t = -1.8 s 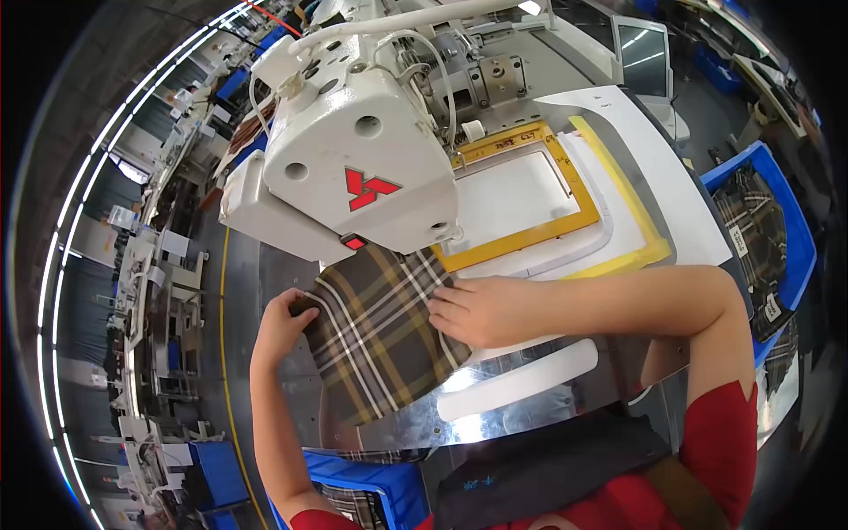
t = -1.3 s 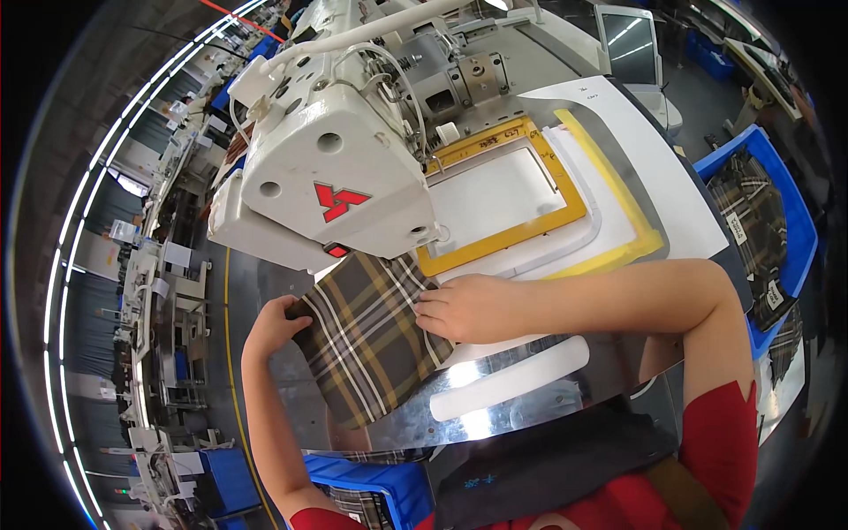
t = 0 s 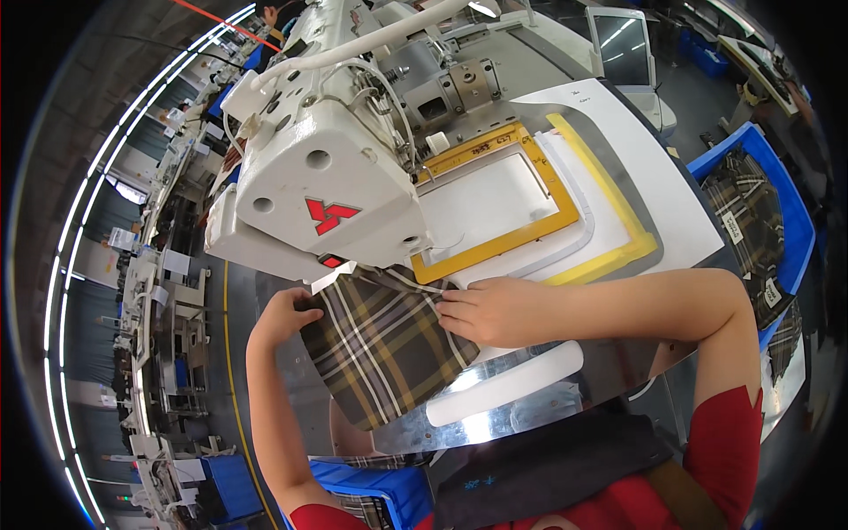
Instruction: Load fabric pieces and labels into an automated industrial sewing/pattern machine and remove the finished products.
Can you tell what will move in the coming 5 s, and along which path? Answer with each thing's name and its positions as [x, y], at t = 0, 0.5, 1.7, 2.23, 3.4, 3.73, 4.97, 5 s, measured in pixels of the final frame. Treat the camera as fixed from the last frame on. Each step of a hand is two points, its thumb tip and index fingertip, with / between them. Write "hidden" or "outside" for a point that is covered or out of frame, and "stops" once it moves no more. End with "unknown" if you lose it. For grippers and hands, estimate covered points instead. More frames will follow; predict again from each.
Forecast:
brown plaid fabric panel: [384, 342] [372, 342] [387, 349] [408, 314] [492, 218] stops
left hand: [319, 313]/[313, 306] [308, 328]/[303, 327] [360, 257]/[349, 247] [363, 253]/[358, 232] [365, 216]/[362, 210] [385, 299]/[379, 289] [472, 341]/[458, 299] [469, 340]/[456, 299]
right hand: [473, 326]/[444, 314] [456, 325]/[425, 311] [453, 338]/[430, 321] [491, 313]/[465, 294] [524, 120]/[524, 114] [588, 250]/[587, 237] [576, 282]/[571, 261] [573, 282]/[568, 261]

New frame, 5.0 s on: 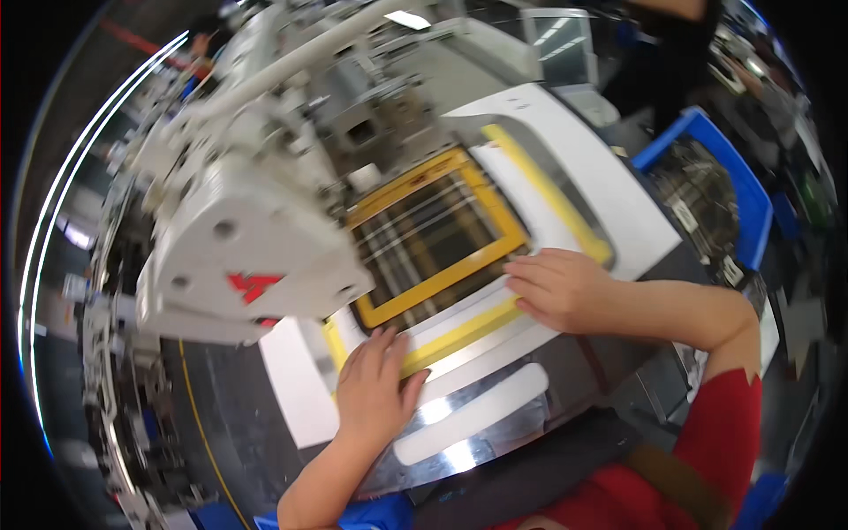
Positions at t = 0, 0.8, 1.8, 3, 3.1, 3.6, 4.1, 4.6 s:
brown plaid fabric panel: [431, 242] [418, 239] [426, 262] [437, 224] [437, 223] [437, 219] [435, 216] [421, 278]
white BIMBA Y LOLA label: hidden hidden [417, 251] [431, 238] [431, 237] [430, 234] [427, 230] hidden
left hand: [422, 374]/[402, 335] [397, 370]/[385, 337] [353, 275]/[347, 247] [357, 280]/[353, 254] [356, 278]/[351, 252] [357, 274]/[351, 244] [362, 275]/[352, 235] [344, 284]/[348, 260]
right hand: [521, 302]/[513, 282] [700, 189]/[703, 187] [404, 204]/[401, 196] [409, 314]/[397, 301] [408, 315]/[397, 302] [408, 310]/[398, 299] [410, 307]/[402, 292] [398, 271]/[383, 260]

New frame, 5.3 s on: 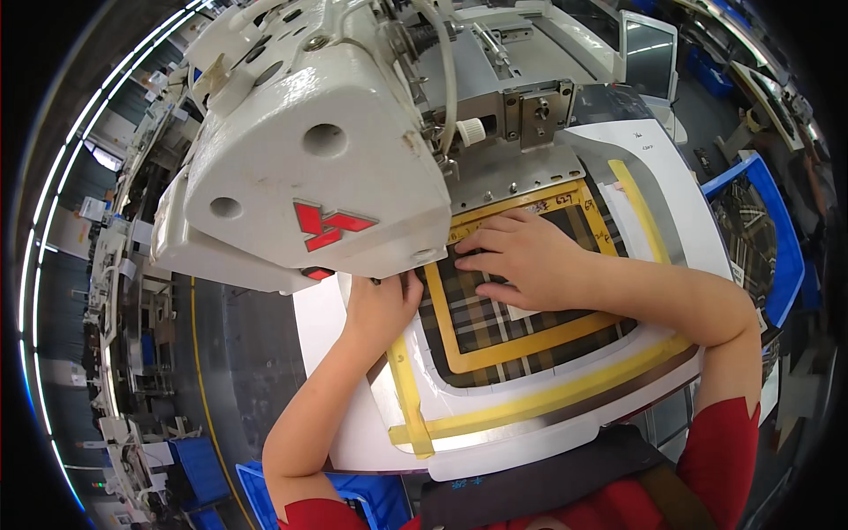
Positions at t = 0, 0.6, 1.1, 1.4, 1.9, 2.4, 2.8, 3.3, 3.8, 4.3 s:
brown plaid fabric panel: [517, 302] [525, 277] [533, 284] [538, 289] [528, 286] [517, 280] [518, 282] [513, 282] [510, 289] [502, 292]
left hand: [410, 275]/[405, 255] [499, 331]/[502, 275] [539, 322]/[542, 265] [553, 308]/[554, 249] [556, 305]/[563, 245] [474, 340]/[467, 289] [470, 339]/[465, 289] [496, 327]/[485, 281] [531, 312]/[524, 265] [525, 304]/[520, 260]

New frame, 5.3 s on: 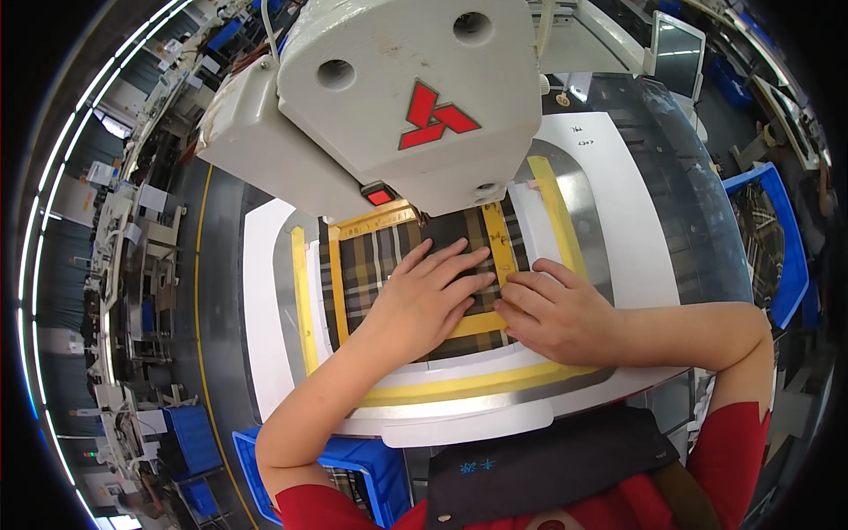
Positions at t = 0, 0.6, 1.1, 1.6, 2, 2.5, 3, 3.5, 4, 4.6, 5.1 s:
brown plaid fabric panel: [424, 272] [422, 248] [420, 234] [369, 256] [412, 248] [368, 274] [391, 257] [409, 241] outside [236, 483] [230, 521]
white BIMBA Y LOLA label: hidden [401, 260] [400, 233] [388, 242] [380, 249] [380, 249] [380, 249] [380, 249] hidden hidden hidden
white backing sheet: [468, 427] [468, 427] [468, 427] [468, 427] [514, 401] [479, 401] [408, 446] [395, 461] outside [391, 422] [400, 458]
left hand: [463, 300]/[487, 276] [460, 302]/[476, 277] [465, 279]/[471, 249] [456, 271]/[447, 235] [501, 439]/[517, 392] [479, 418]/[500, 394] [379, 442]/[387, 432] [367, 427]/[371, 424] [391, 476]/[350, 397] [248, 499]/[235, 492] [408, 475]/[419, 413]
right hand: [521, 325]/[511, 306] [515, 301]/[505, 284] [508, 268]/[499, 248] [498, 250]/[496, 236] [501, 248]/[496, 232] [478, 290]/[473, 239] [510, 313]/[504, 255] [563, 271]/[559, 256] outside [453, 425]/[449, 419] [454, 470]/[422, 472]

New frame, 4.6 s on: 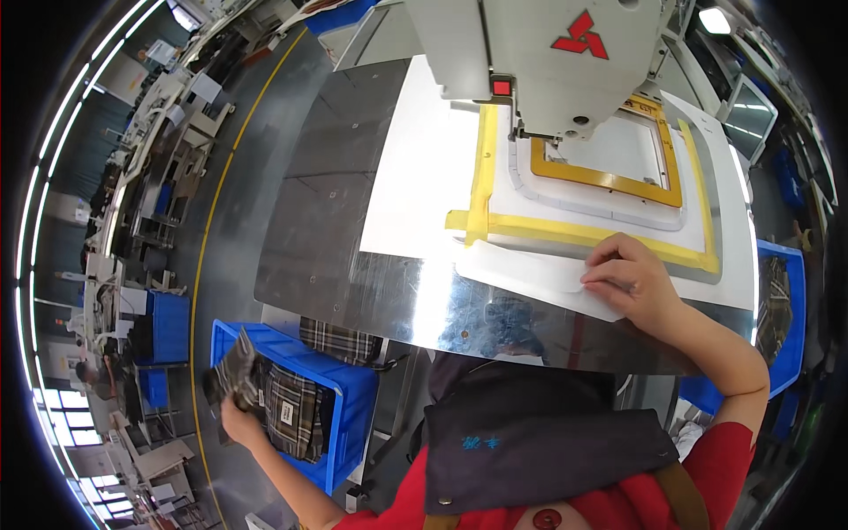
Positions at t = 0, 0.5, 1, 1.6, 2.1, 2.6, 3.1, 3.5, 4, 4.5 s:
brown plaid fabric panel: [236, 378] [272, 398] stops
white backing sheet: [537, 278] [576, 286] [564, 209] [601, 156] [607, 155] [600, 151] [618, 156] [621, 150] [626, 154] [630, 165]
left hand: [242, 402]/[229, 390] [571, 313]/[579, 262] [562, 239]/[546, 227] [571, 234]/[579, 186] [564, 235]/[574, 182] [569, 236]/[579, 182] [571, 237]/[575, 185] [569, 241]/[584, 199] [553, 245]/[558, 209] [345, 315]/[340, 312]
right hand: [590, 290]/[590, 281] [611, 310]/[593, 301] [577, 222]/[582, 211] [591, 178]/[612, 179] [637, 193]/[656, 198] [593, 164]/[601, 151] [664, 194]/[661, 191] [668, 192]/[664, 189] [588, 208]/[582, 187] [614, 311]/[603, 295]

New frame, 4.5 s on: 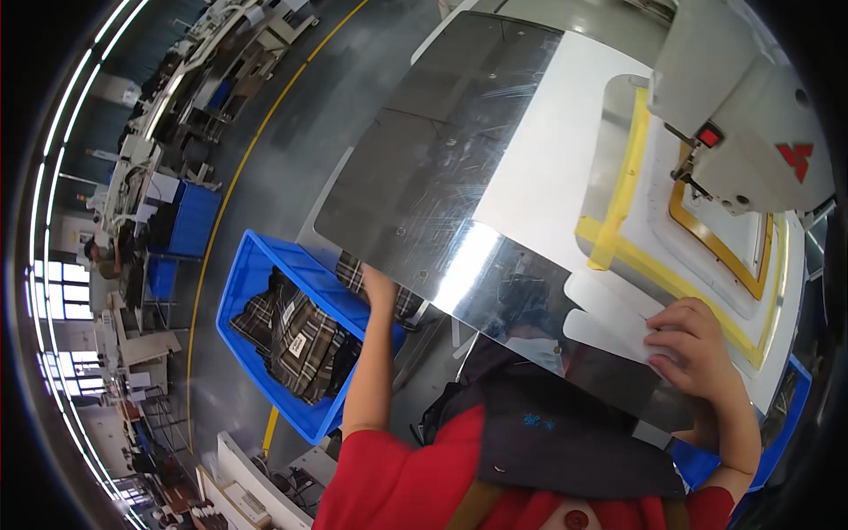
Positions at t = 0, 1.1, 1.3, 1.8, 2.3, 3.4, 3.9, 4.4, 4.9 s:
brown plaid fabric panel: [375, 285] [362, 285] [374, 289] [376, 288] [275, 211] [534, 202] [579, 213] [653, 247] [680, 218]
left hand: [378, 256]/[373, 251] [387, 261]/[381, 257] [365, 253]/[361, 253] [344, 246]/[348, 253] [254, 187]/[267, 175] [580, 128]/[584, 99] [532, 134]/[550, 100] [573, 126]/[572, 103] [596, 111]/[593, 92]
right hand: [654, 360]/[653, 342] [648, 355]/[647, 341] [648, 355]/[646, 342] [645, 354]/[643, 339] [639, 359]/[639, 341] [598, 256]/[588, 222] [643, 284]/[643, 247] [736, 323]/[735, 304] [747, 197]/[746, 197]

